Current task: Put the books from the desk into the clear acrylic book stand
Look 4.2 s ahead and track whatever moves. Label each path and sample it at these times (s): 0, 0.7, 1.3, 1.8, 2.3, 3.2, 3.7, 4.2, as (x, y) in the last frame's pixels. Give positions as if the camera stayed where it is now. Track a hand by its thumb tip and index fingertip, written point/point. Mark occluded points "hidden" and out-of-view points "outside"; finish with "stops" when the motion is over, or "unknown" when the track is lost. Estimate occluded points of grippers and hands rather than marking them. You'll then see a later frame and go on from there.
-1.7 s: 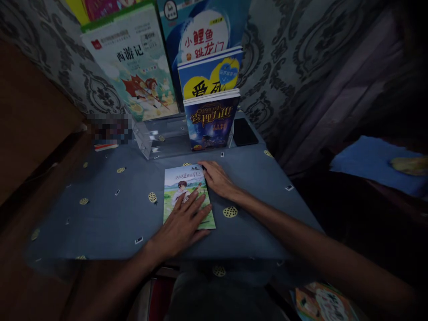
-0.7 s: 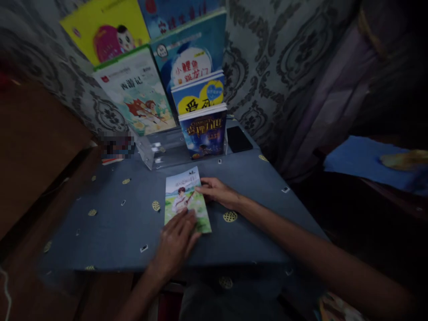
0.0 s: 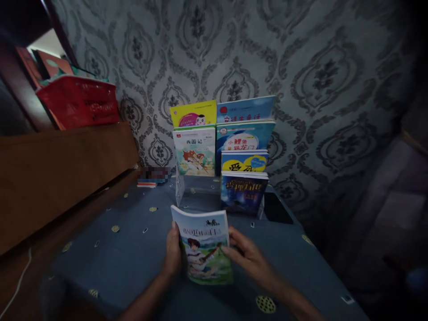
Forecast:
paperback with boy playing guitar on the cover and green back: (204, 247) (210, 255) (199, 242) (192, 203) (192, 191) (193, 166) (197, 167) (196, 172)
left hand: (175, 221)/(188, 226) (181, 272)/(190, 253) (181, 231)/(183, 220) (178, 194)/(180, 188) (180, 183)/(182, 178) (176, 171)/(179, 170) (176, 171)/(180, 169) (181, 169)/(181, 170)
right hand: (222, 246)/(210, 232) (226, 256)/(216, 243) (216, 244)/(206, 231) (204, 205)/(195, 198) (202, 192)/(197, 184) (204, 168)/(204, 159) (208, 173)/(211, 159) (207, 173)/(213, 158)

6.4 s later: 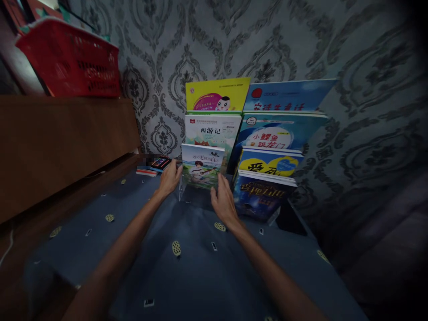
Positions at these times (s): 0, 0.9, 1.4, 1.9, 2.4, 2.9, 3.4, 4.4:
red folk culture magazine with black back: (155, 163) (158, 163) (155, 165) (151, 175) (148, 190) (159, 219) (172, 221) (174, 229)
left hand: (181, 168)/(181, 166) (167, 169)/(163, 165) (164, 172)/(160, 169) (153, 184)/(154, 180) (140, 203)/(147, 197) (138, 248)/(154, 234) (180, 253)/(188, 220) unknown
right hand: (213, 187)/(216, 171) (189, 219)/(181, 209) (187, 220)/(180, 213) (186, 220)/(180, 214) (186, 220)/(180, 215) (189, 216)/(182, 210) (199, 233)/(191, 225) (198, 240)/(190, 233)

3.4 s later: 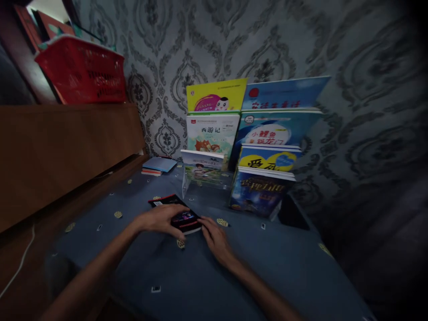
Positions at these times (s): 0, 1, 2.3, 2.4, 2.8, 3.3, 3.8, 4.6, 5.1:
red folk culture magazine with black back: (177, 215) (180, 224) (177, 225) (178, 225) (179, 228) (233, 268) (254, 275) (255, 271) (256, 271)
right hand: (202, 227)/(195, 220) (201, 234)/(193, 228) (201, 234)/(192, 227) (201, 234)/(192, 227) (202, 240)/(193, 234) (238, 254)/(230, 244) (242, 243)/(239, 226) (250, 241)/(251, 228) (249, 241)/(256, 229)

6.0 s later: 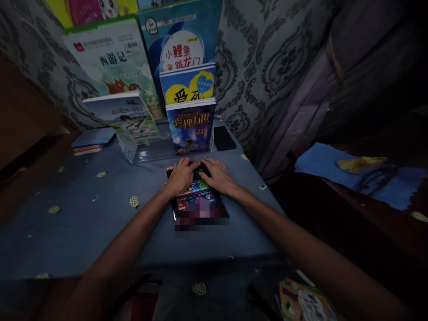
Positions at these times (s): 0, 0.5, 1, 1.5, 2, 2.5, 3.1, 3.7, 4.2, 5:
red folk culture magazine with black back: (196, 193) (195, 193) (191, 192) (191, 195) (192, 193) (194, 195) (193, 193) (191, 195) (190, 194) (171, 193)
left hand: (190, 172)/(201, 163) (163, 175)/(171, 173) (166, 174)/(172, 172) (196, 171)/(203, 166) (202, 198)/(216, 195) (209, 229)/(230, 230) (176, 174)/(182, 170) (174, 174)/(183, 171) (173, 174)/(181, 172) (188, 180)/(186, 170)
right hand: (199, 172)/(199, 161) (198, 171)/(198, 162) (204, 167)/(197, 162) (209, 165)/(201, 151) (207, 169)/(200, 154) (205, 170)/(199, 158) (200, 177)/(194, 171) (173, 225)/(161, 224) (202, 232)/(191, 232) (168, 251)/(163, 255)

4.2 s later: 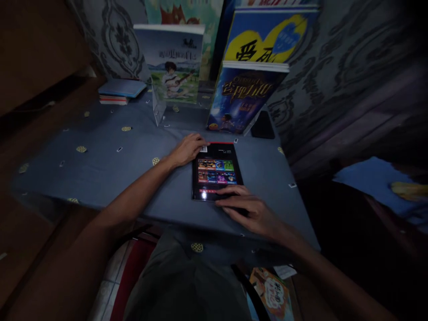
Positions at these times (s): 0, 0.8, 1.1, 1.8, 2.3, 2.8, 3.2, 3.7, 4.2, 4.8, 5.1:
red folk culture magazine with black back: (217, 170) (195, 165) (199, 163) (198, 164) (202, 158) (203, 159) (196, 163) (200, 172) (227, 146) (212, 162) (211, 164)
left hand: (201, 147)/(210, 147) (217, 157)/(216, 146) (224, 174)/(221, 151) (225, 174)/(222, 153) (224, 167)/(217, 166) (224, 171)/(219, 165) (187, 155)/(180, 148) (187, 157)/(190, 145) (193, 130)/(189, 145) (198, 140)/(190, 140) (192, 151)/(188, 151)
right hand: (225, 207)/(214, 204) (192, 213)/(185, 215) (242, 161)/(229, 163) (220, 141)/(210, 136) (234, 141)/(223, 145) (239, 155)/(228, 151) (208, 178)/(206, 161) (201, 203)/(191, 167) (234, 149)/(225, 144) (236, 143)/(228, 143) (228, 148)/(231, 142)

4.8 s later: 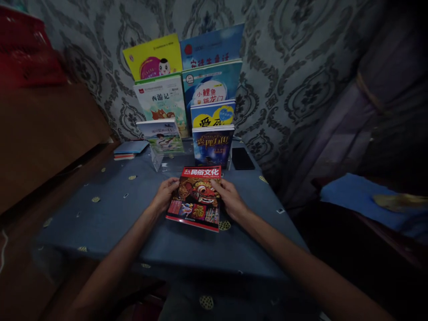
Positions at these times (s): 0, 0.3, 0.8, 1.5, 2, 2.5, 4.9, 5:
red folk culture magazine with black back: (197, 197) (201, 199) (201, 201) (199, 200) (199, 200) (198, 199) (190, 192) (188, 194)
left hand: (183, 181)/(180, 181) (183, 189)/(180, 190) (184, 186)/(187, 183) (183, 185)/(188, 182) (202, 182)/(212, 178) (202, 190)/(216, 188) unknown
right hand: (208, 180)/(207, 181) (212, 184)/(214, 178) (193, 194)/(184, 186) (210, 185)/(206, 177) (219, 182)/(212, 169) (219, 182)/(211, 172) (202, 194)/(202, 182) (201, 196)/(200, 184)

